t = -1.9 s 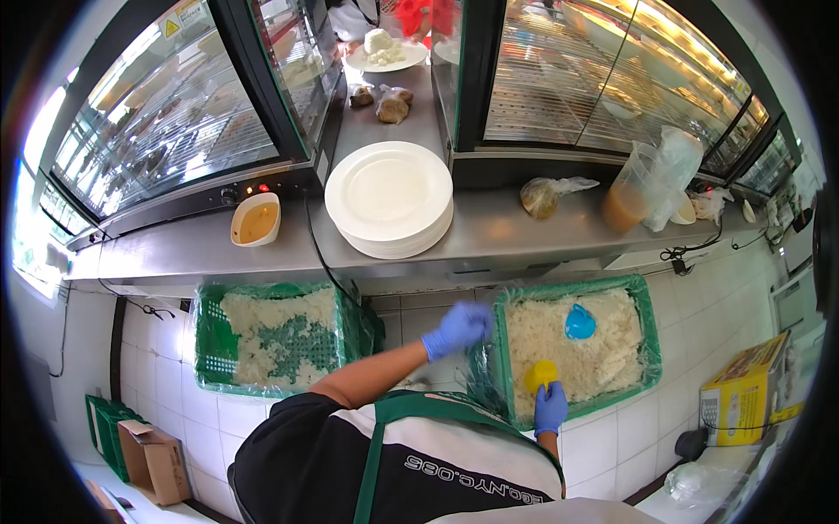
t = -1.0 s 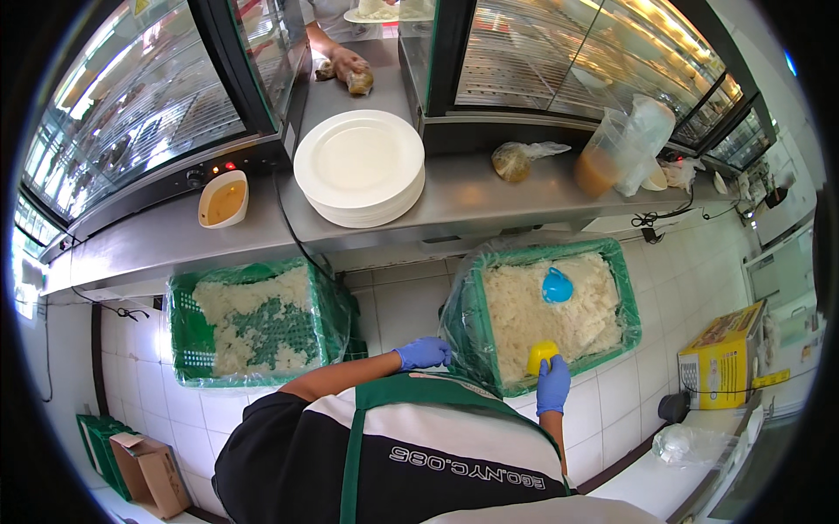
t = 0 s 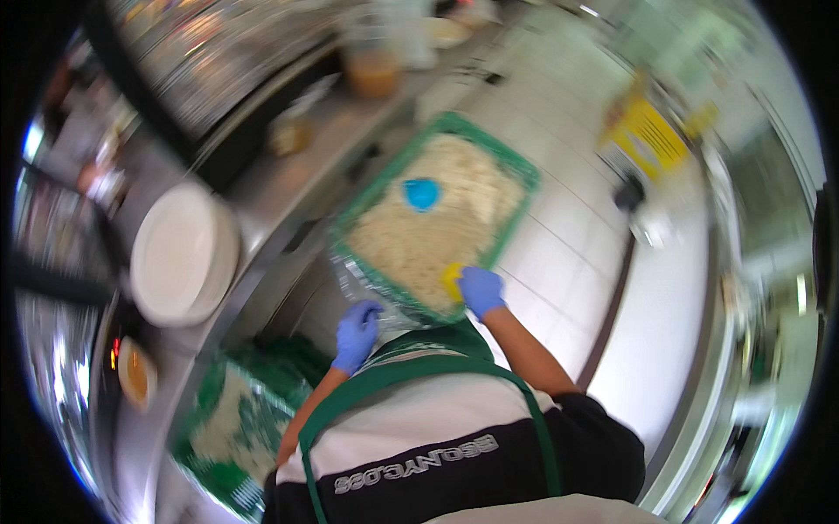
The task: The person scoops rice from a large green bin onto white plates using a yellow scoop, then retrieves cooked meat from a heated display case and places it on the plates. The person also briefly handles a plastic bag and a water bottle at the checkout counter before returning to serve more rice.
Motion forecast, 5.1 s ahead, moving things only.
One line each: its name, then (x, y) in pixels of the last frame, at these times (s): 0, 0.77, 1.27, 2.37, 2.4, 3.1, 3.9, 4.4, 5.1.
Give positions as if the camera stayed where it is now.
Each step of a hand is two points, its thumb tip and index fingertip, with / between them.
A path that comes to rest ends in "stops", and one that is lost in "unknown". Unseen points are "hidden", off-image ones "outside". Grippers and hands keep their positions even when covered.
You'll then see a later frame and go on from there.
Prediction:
yellow scoop cup: (454, 280) (436, 258) (455, 273) (448, 283) (442, 273) (431, 250) (464, 261) (470, 211) (468, 223)
large white plate: (173, 253) (173, 253) (173, 253) (173, 253) (173, 253) (173, 253) (173, 253) (165, 258) (146, 301)
left hand: (372, 315)/(377, 310) (392, 318)/(391, 278) (395, 320)/(400, 283) (409, 311)/(416, 276) (408, 314)/(418, 279) (407, 316)/(415, 285) (169, 309)/(158, 326) (157, 308)/(147, 323) (125, 359)/(118, 353)
right hand: (457, 281)/(463, 280) (439, 282)/(448, 280) (446, 284)/(452, 283) (450, 286)/(457, 284) (447, 284)/(454, 281) (445, 262)/(451, 259) (467, 262)/(463, 257) (479, 225)/(481, 224) (467, 238)/(472, 234)

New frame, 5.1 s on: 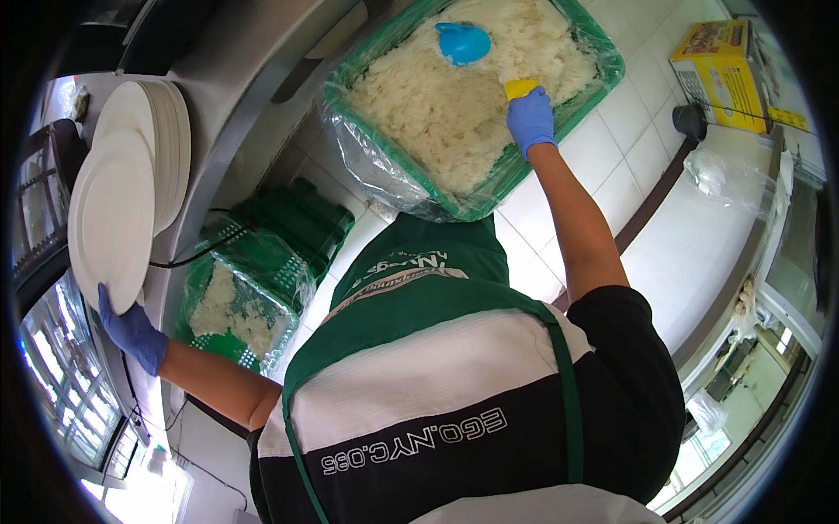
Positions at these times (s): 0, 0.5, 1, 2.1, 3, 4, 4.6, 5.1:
yellow scoop cup: (520, 90) (498, 102) (461, 129) hidden (366, 117) (387, 106) (414, 87) (431, 77)
large white plate: (113, 220) (156, 212) (242, 186) (372, 146) (378, 138) (386, 124) (397, 112) (396, 106)
left hand: (108, 288)/(103, 280) (116, 323)/(118, 304) (170, 278)/(158, 261) (328, 167)/(318, 149) (338, 165)/(331, 144) (318, 160)/(310, 124) (325, 144)/(318, 108) (324, 140)/(318, 103)
right hand: (515, 108)/(521, 105) (491, 114)/(497, 115) (463, 137)/(466, 140) (494, 96)/(495, 99) (385, 126)/(384, 102) (420, 137)/(436, 123) (463, 124)/(481, 114) (477, 111)/(492, 114)

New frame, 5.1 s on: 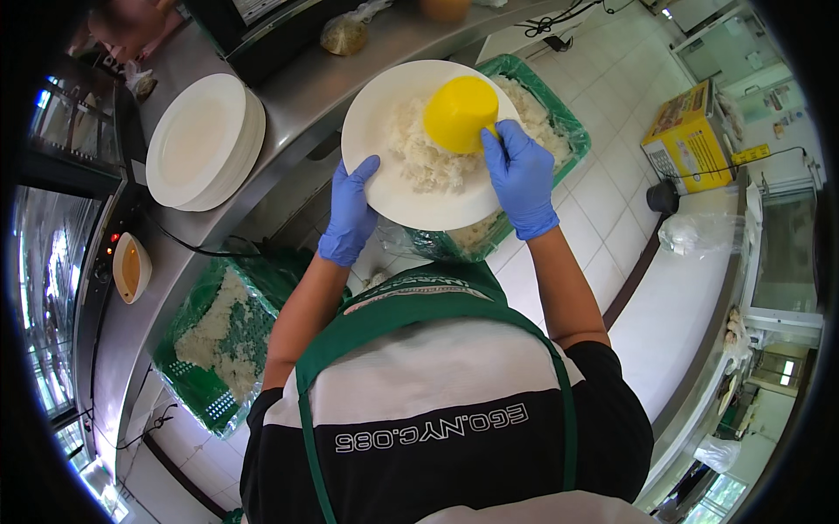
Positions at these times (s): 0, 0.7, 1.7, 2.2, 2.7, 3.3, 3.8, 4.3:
yellow scoop cup: (461, 114) (506, 97) (493, 178) (500, 190) (493, 200) (451, 183) (457, 186) (455, 190)
large white plate: (430, 145) (399, 143) (127, 113) (132, 90) (128, 50) hidden hidden hidden
white bowl of orange broth: (131, 267) (131, 267) (131, 267) (131, 267) (131, 267) (132, 275) (143, 282) (148, 270)
left hand: (376, 161)/(372, 140) (352, 169)/(346, 150) (107, 150)/(106, 141) (112, 126)/(109, 122) (113, 126)/(108, 126) (137, 289)/(140, 285) (146, 309)/(150, 306) (140, 308)/(144, 308)
right hand: (486, 135)/(494, 138) (533, 122)/(524, 135) (505, 181)/(514, 182) (517, 186)/(520, 185) (497, 201)/(498, 190) (470, 177)/(474, 177) (474, 185)/(479, 185) (469, 190)/(475, 189)

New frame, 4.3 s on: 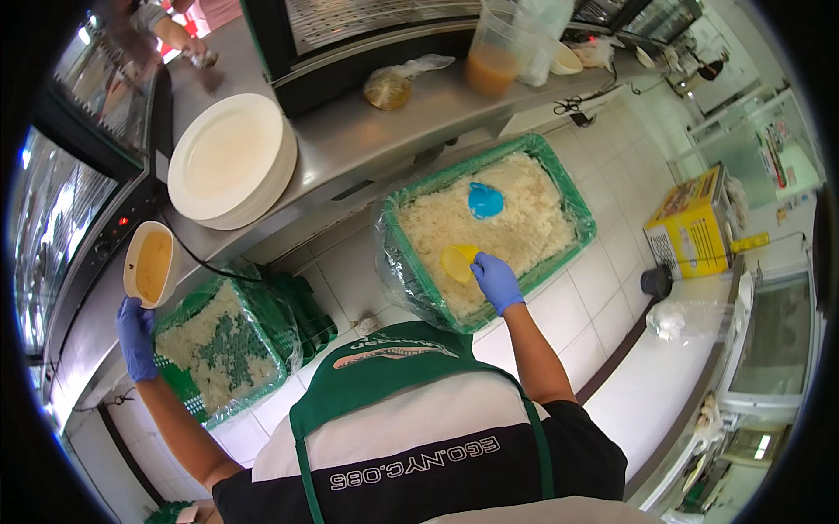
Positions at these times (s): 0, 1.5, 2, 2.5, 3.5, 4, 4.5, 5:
yellow scoop cup: (460, 262) (345, 118) (344, 96) (483, 164) (488, 248) (453, 261) (465, 264) (444, 238)
large white plate: (225, 156) (225, 156) (225, 156) (212, 153) (154, 210) (175, 203) (205, 209) (203, 227)
white bowl of orange broth: (151, 265) (349, 124) stops
left hand: (135, 298)/(139, 299) (308, 152)/(313, 143) (257, 157)/(265, 161) (184, 191)/(161, 206) (105, 270)/(113, 261) (118, 260)/(126, 249) (142, 256)/(148, 249) (139, 284)/(138, 273)
right hand: (473, 264)/(479, 264) (361, 105)/(359, 102) (366, 106)/(365, 99) (501, 173)/(500, 172) (479, 260)/(482, 260) (450, 274)/(452, 273) (473, 255)/(470, 258) (442, 252)/(445, 252)

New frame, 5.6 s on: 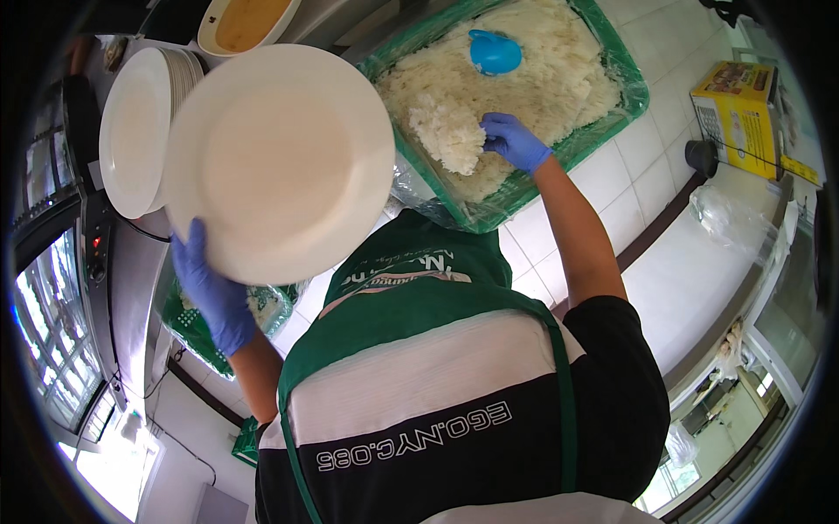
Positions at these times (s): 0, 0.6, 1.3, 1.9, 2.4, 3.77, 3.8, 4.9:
yellow scoop cup: (432, 113) (411, 129) (409, 111) (490, 142) (485, 146) stops
large white plate: (279, 164) (397, 156) (402, 151) (243, 147) (48, 162) hidden hidden hidden
left hand: (196, 220)/(185, 201) (346, 164)/(352, 151) (356, 154)/(359, 139) (180, 206)/(190, 171) (53, 210)/(57, 185) (48, 132)/(53, 115) (61, 124)/(68, 112) (253, 420)/(258, 420)
right hand: (483, 124)/(483, 127) (427, 154)/(426, 120) (426, 133)/(438, 126) (508, 159)/(515, 152) (495, 181)/(498, 173) (603, 132)/(586, 81) (582, 140)/(564, 90) unknown

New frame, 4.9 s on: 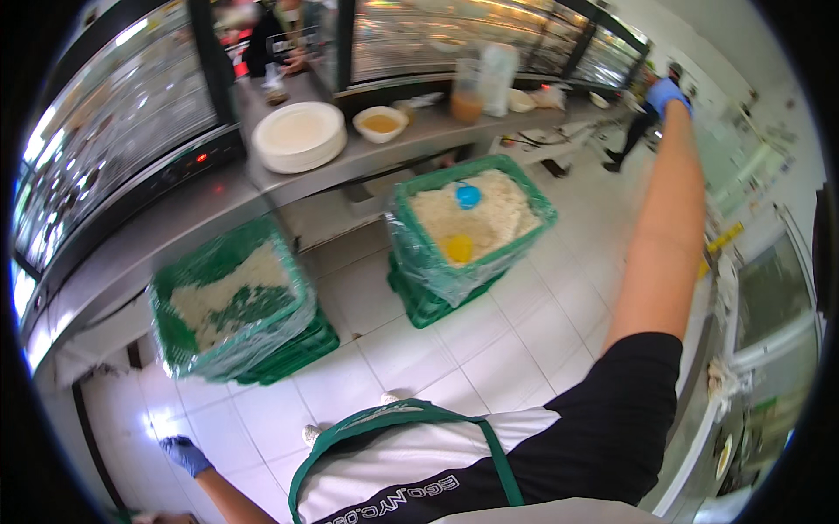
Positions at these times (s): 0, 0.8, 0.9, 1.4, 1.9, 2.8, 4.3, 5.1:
sliding glass door: hidden (96, 184) (96, 184) (96, 184) (96, 184) (75, 189) (51, 174) (51, 174)
small plate of cooked meat: hidden hidden hidden (58, 182) (58, 182) (58, 182) (54, 193) (59, 237)
left hand: (160, 436)/(166, 439) (147, 507)/(146, 500) (140, 485)/(138, 479) (69, 356)/(70, 350) (37, 253)/(31, 259) unknown
right hand: (643, 99)/(641, 82) (255, 123)/(256, 106) (252, 199)/(250, 181) (219, 249)/(226, 253) (102, 259)/(105, 254) (126, 286)/(131, 282) (133, 288)/(137, 285) (70, 245)/(77, 238)

